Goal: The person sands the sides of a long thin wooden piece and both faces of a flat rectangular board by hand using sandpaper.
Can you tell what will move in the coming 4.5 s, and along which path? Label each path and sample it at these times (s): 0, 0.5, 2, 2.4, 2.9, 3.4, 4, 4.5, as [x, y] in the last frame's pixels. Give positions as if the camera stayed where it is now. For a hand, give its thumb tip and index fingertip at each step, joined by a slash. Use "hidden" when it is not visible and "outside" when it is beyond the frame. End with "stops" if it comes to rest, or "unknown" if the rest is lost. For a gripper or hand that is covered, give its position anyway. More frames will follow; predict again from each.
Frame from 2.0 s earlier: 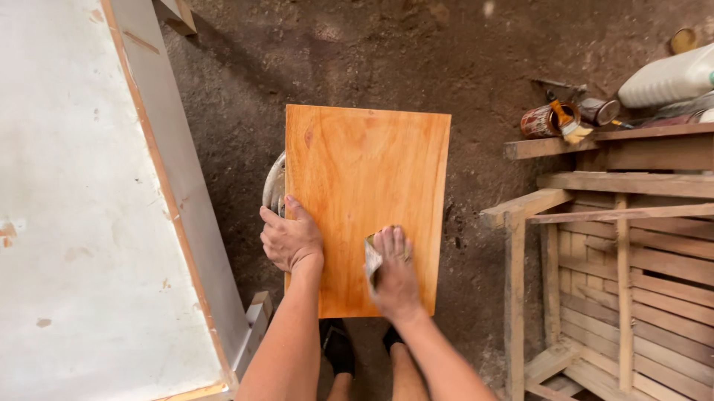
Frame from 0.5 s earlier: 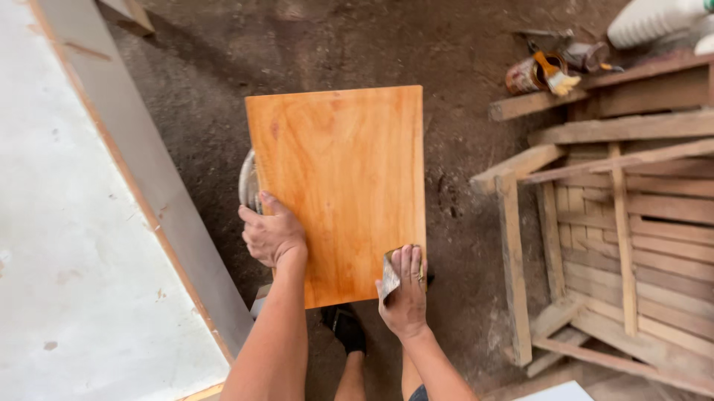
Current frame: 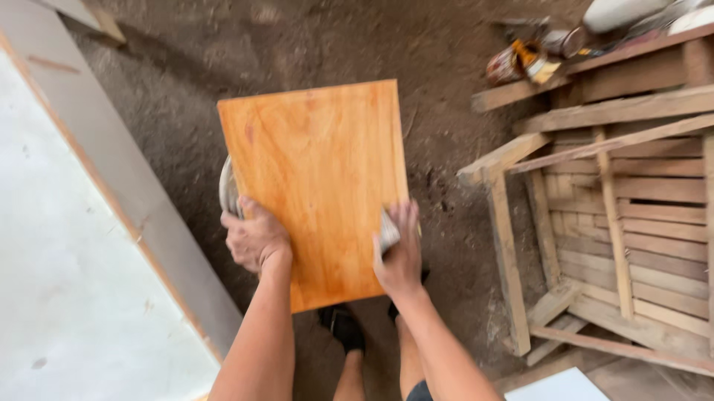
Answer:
flat rectangular wooden board: [324, 195] [322, 190] [323, 193] [269, 170] [301, 176] [325, 177] [315, 175] [315, 178]
folded piece of sandpaper: [392, 231] [419, 123] [423, 173] [441, 179] [456, 143] [368, 265] [356, 219] [345, 241]
left hand: [245, 196]/[229, 214] [243, 196]/[228, 215] [293, 307]/[293, 286] [265, 346]/[240, 292] [371, 269]/[356, 236] [293, 181]/[240, 173] [300, 186]/[256, 171] [300, 192]/[256, 177]
right hand: [374, 226]/[389, 196] [406, 145]/[398, 140] [417, 181]/[418, 189] [451, 179]/[454, 195] [485, 128]/[473, 148] [366, 274]/[358, 251] [361, 226]/[357, 199] [362, 232]/[351, 204]

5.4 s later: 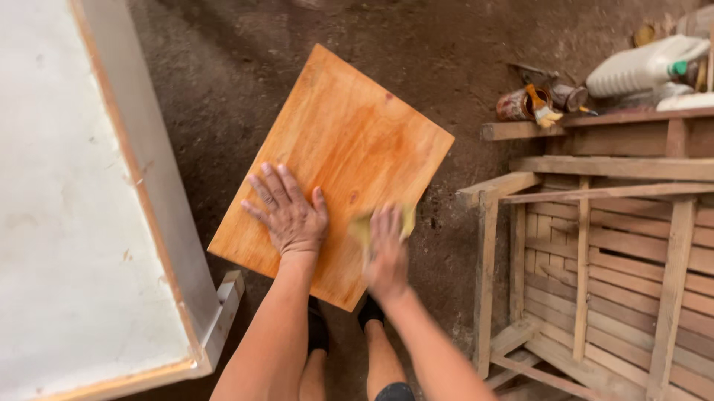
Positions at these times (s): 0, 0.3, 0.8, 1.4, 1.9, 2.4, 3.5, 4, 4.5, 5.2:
flat rectangular wooden board: [332, 180] [342, 200] [332, 182] outside outside outside outside outside outside outside
folded piece of sandpaper: [380, 225] [466, 247] hidden hidden hidden hidden outside outside outside outside
left hand: [317, 189]/[279, 167] [320, 212]/[274, 192] [294, 270]/[289, 246] outside outside outside outside/[86, 394] outside outside outside
right hand: [379, 234]/[386, 207] [451, 251]/[447, 250] [430, 146]/[413, 143] [250, 180]/[238, 185] outside outside outside outside outside [103, 328]/outside

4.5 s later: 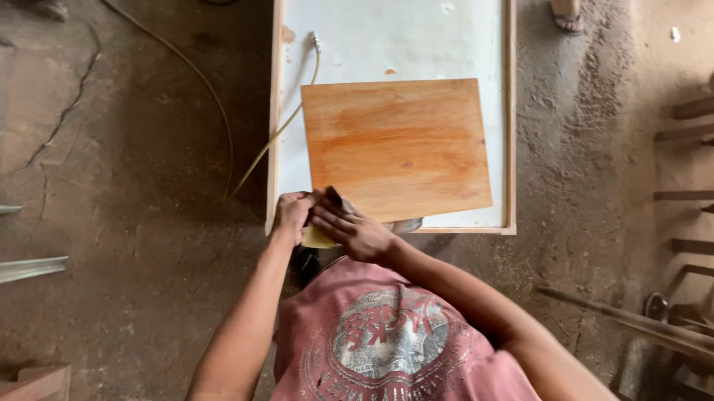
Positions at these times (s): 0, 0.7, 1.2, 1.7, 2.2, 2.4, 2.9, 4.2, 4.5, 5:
flat rectangular wooden board: [397, 151] [391, 144] [389, 143] [373, 148] [378, 137] [376, 126] [386, 129] [376, 154] [380, 141] [377, 111]
folded piece of sandpaper: [321, 223] [410, 212] [445, 212] [412, 151] [352, 83] [380, 70] [284, 111] [323, 105] [413, 86] [478, 145]
left hand: [319, 191]/[322, 200] [314, 185]/[317, 196] [312, 182]/[309, 198] [284, 169]/[289, 187] [294, 162]/[279, 156] [300, 155]/[274, 130] [318, 159]/[284, 127] [297, 99]/[288, 108] [308, 82]/[293, 78] [368, 198]/[375, 164]
right hand: [358, 244]/[335, 221] [411, 232]/[390, 209] [448, 237]/[429, 212] [405, 175]/[398, 148] [360, 105]/[350, 77] [375, 90]/[366, 73] [287, 98]/[271, 77] [353, 128]/[345, 93] [405, 108]/[417, 79] [471, 149]/[476, 138]

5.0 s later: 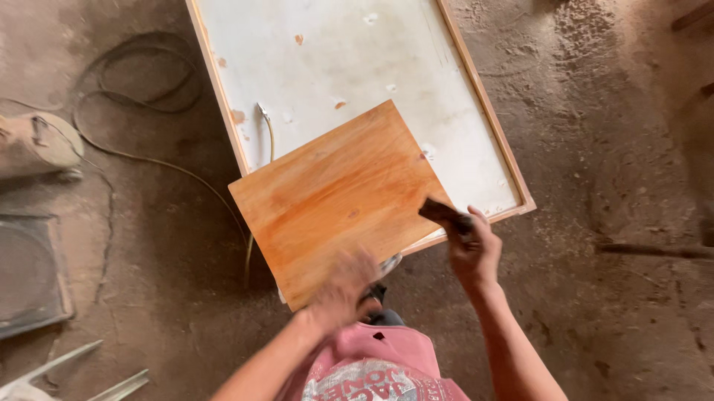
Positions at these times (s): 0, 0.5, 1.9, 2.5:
flat rectangular wooden board: [340, 203] [340, 203] [376, 178] [373, 173]
folded piece of sandpaper: [445, 215] [366, 234] [377, 66] [299, 103]
left hand: [372, 300]/[363, 262] [368, 217]/[376, 233] [403, 63]/[405, 61] [314, 125]/[330, 104]
right hand: [441, 221]/[440, 211] [384, 216]/[380, 225] [333, 146]/[365, 127] [333, 145]/[365, 124]

